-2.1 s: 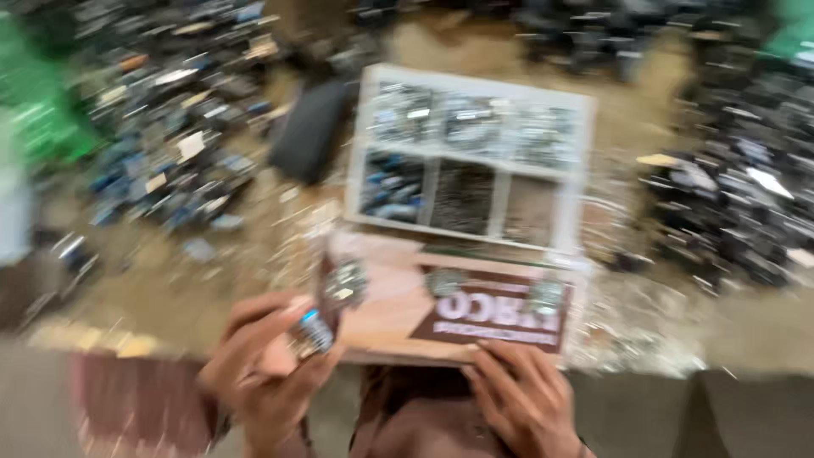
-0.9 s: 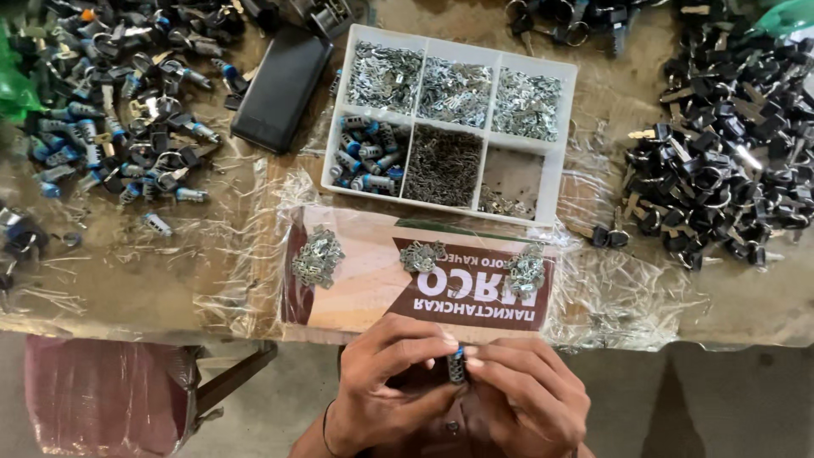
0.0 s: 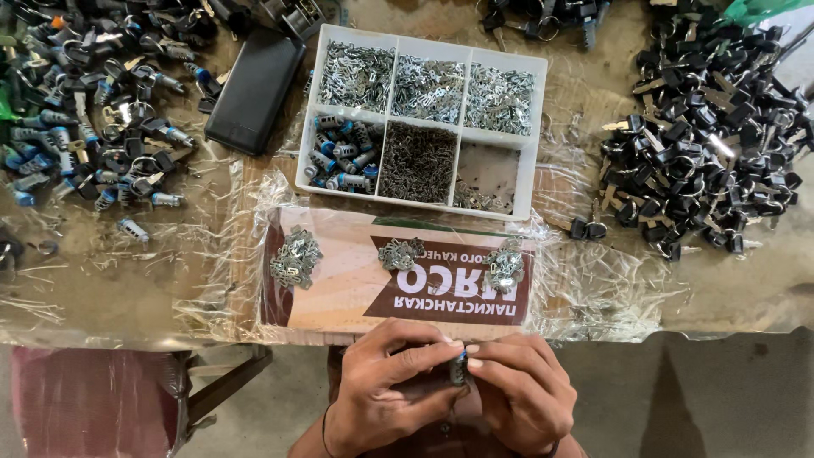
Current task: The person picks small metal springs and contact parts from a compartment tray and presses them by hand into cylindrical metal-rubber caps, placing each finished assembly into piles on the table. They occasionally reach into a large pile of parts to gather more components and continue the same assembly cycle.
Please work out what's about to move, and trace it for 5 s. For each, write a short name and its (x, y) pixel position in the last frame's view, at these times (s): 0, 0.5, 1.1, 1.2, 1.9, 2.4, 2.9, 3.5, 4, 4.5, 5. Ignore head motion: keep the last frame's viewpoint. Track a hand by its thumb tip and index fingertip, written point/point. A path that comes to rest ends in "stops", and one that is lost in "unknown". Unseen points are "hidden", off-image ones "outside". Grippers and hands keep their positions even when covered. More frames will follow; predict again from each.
metal lock cylinder with blue cap: (458, 366) (449, 365) (457, 368) (461, 368) (459, 371) (455, 343) (418, 351) (451, 361) (456, 364) (428, 371) (276, 345)
left hand: (457, 388)/(458, 345) (452, 386)/(446, 343) (460, 389)/(453, 346) (460, 389)/(456, 345) (461, 391)/(458, 349) (445, 374)/(460, 342) (424, 373)/(409, 328) (451, 381)/(442, 342) (454, 381)/(449, 342) (434, 393)/(421, 345) (288, 363)/(253, 331)
right hand: (468, 359)/(476, 354) (487, 331)/(499, 303) (504, 364)/(509, 356) (491, 377)/(500, 374) (467, 371)/(478, 361) (479, 361)/(478, 361) (443, 349)/(456, 301) (501, 353)/(504, 346) (470, 363)/(472, 360) (436, 362)/(435, 341) (362, 333)/(355, 288)

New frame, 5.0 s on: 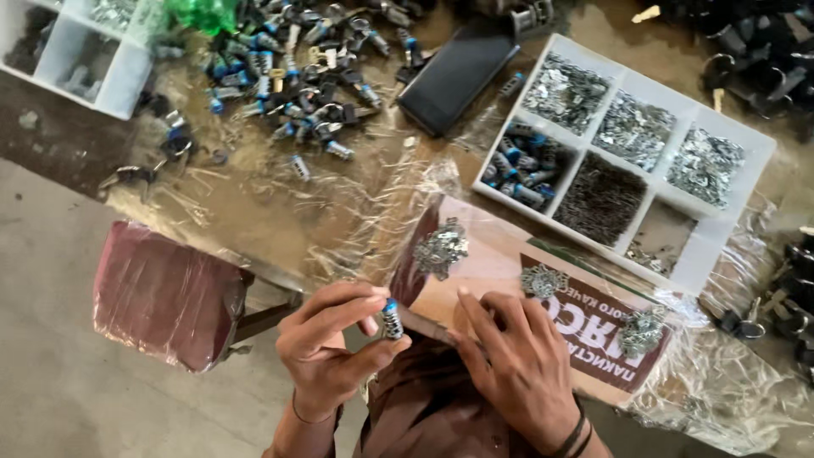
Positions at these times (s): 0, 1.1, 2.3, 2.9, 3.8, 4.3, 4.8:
metal lock cylinder with blue cap: (392, 319) (524, 394) (554, 408) (554, 406) (554, 411) (552, 416) (553, 405)
left hand: (397, 340)/(376, 298) (509, 401)/(528, 370) (545, 428)/(555, 381) (555, 424)/(570, 384) (548, 431)/(557, 383) (540, 443)/(554, 389) (549, 416)/(569, 387)
right hand: (455, 334)/(465, 290) (536, 422)/(550, 405) (561, 420)/(587, 425) (567, 425)/(567, 402) (541, 421)/(558, 414) (568, 427)/(589, 424) (551, 414)/(573, 412)

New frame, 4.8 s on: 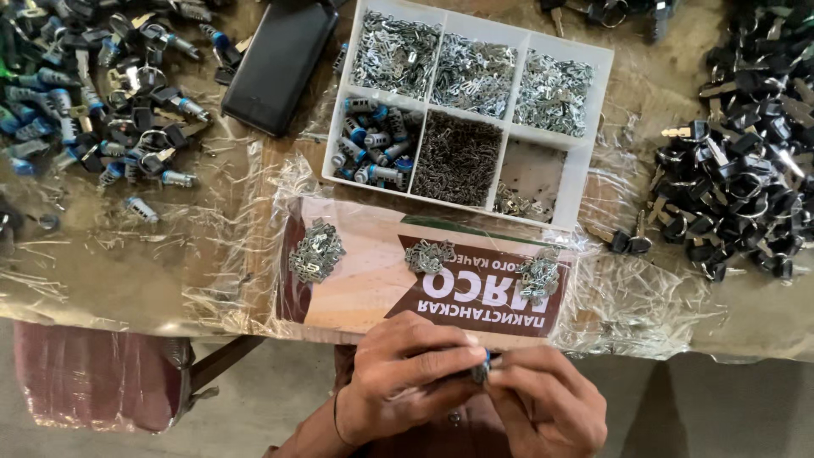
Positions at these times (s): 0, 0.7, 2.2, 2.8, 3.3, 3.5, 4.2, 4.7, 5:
metal lock cylinder with blue cap: (480, 369) (300, 350) (469, 368) (473, 358) (489, 350) (469, 337) (476, 350) (439, 334) (423, 331)
black-headed keys on a ring: (630, 243) (630, 243) (630, 243) (630, 243) (630, 243) (630, 243) (539, 351) (478, 331) (477, 324)
left hand: (474, 383)/(479, 353) (316, 366)/(277, 331) (472, 387)/(465, 343) (475, 379)/(470, 343) (468, 362)/(485, 343) (458, 344)/(467, 326) (469, 356)/(473, 333) (432, 338)/(437, 322) (409, 332)/(420, 319)
right hand: (487, 376)/(503, 368) (346, 320)/(352, 263) (498, 374)/(511, 366) (492, 371)/(507, 358) (553, 318)/(565, 312) (608, 255)/(633, 236) (525, 357)/(531, 334) (474, 344)/(475, 324) (490, 326)/(489, 307)

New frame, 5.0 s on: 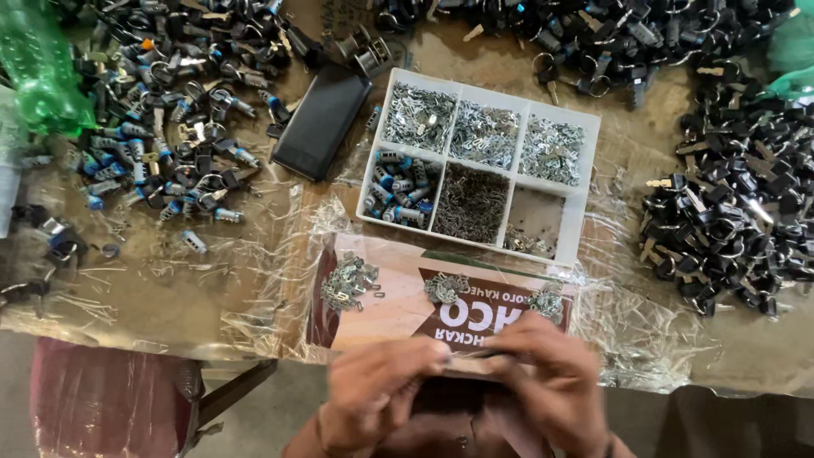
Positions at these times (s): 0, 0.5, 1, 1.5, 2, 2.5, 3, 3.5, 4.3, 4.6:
metal lock cylinder with blue cap: (439, 360) (445, 341) (444, 358) (455, 345) (444, 345) (458, 343) (462, 354) (456, 358) (449, 344) (448, 331)
black-headed keys on a ring: (488, 355) (495, 352) (498, 359) (488, 346) (476, 346) (489, 340) (488, 369) (494, 361) (483, 347) (482, 336)
left hand: (426, 361)/(436, 348) (434, 357)/(442, 340) (440, 360)/(441, 350) (449, 351)/(440, 329) (452, 359)/(438, 337) (456, 351)/(444, 334) (445, 354)/(447, 341) (450, 366)/(445, 349) (443, 352)/(424, 334) (444, 341)/(431, 314)
right hand: (499, 359)/(498, 340) (490, 360)/(496, 342) (486, 369)/(488, 351) (478, 357)/(484, 338) (477, 350)/(477, 338) (488, 349)/(488, 329) (491, 346)/(487, 341) (485, 370)/(481, 346) (477, 354)/(483, 339) (476, 348)/(482, 332)

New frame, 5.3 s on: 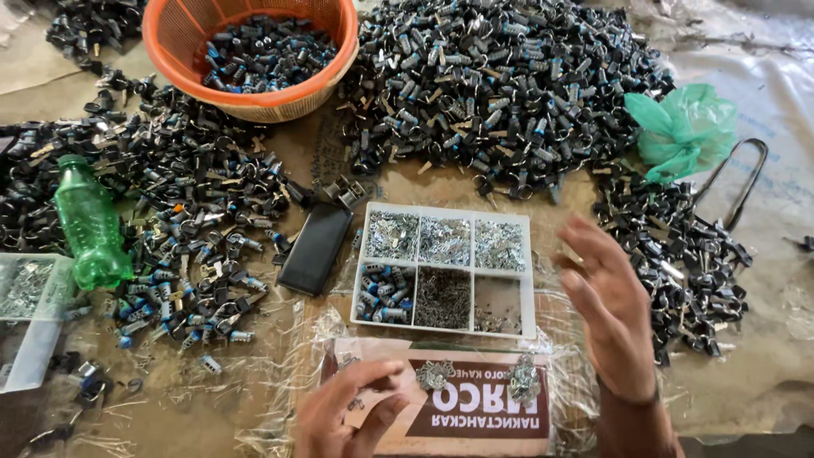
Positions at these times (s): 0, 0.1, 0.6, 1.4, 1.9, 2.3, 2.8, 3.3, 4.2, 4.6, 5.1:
left hand: (404, 397)/(393, 365) (413, 379)/(403, 336) (542, 69)/(548, 19) (541, 66)/(530, 61) (482, 223)/(522, 154) (487, 221)/(530, 208) (507, 200)/(534, 156) (562, 179)/(590, 129) (520, 197)/(568, 152) (539, 178)/(561, 138) (588, 192)/(624, 172)
right hand: (571, 280)/(575, 236) (597, 295)/(613, 269) (599, 344)/(619, 334) (606, 321)/(625, 321) (589, 328)/(606, 322) (584, 336)/(600, 329) (582, 334)/(601, 327) (584, 330)/(602, 322) (599, 331)/(614, 331) (610, 330)/(623, 328) (609, 338)/(620, 335)

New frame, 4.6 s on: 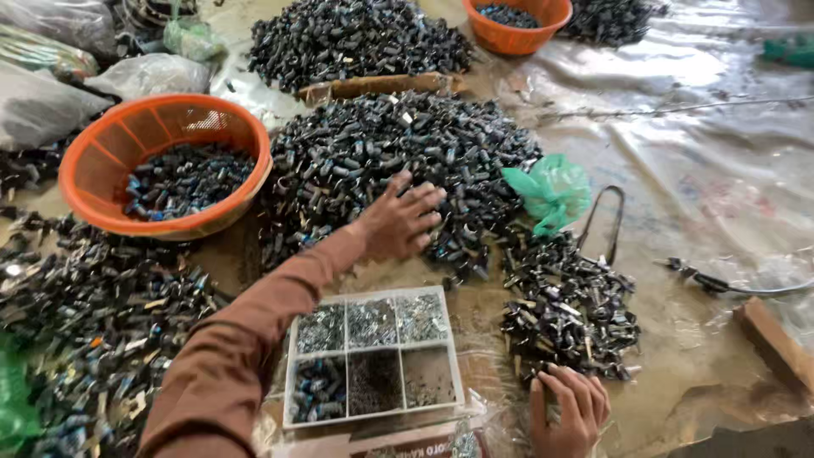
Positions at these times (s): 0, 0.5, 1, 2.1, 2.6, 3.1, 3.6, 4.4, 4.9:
metal lock cylinder with blue cap: hidden hidden hidden hidden hidden (408, 410) (374, 374) (368, 398) (376, 398)
black-headed keys on a ring: hidden hidden hidden (508, 373) (485, 395) stops
left hand: (447, 248)/(457, 212) (489, 254)/(513, 232) (473, 249)/(502, 219) (342, 389)/(359, 354) (322, 376)/(324, 358) (398, 432)/(389, 402) (369, 393)/(356, 356) (380, 408)/(360, 377) (381, 406)/(367, 380)
right hand: (538, 373)/(547, 370) (542, 381)/(549, 376) (535, 376)/(545, 370) (515, 377)/(515, 361) (496, 390)/(503, 373) (424, 393)/(409, 376) (395, 375)/(387, 348) (391, 388)/(391, 392) (393, 390)/(396, 388)

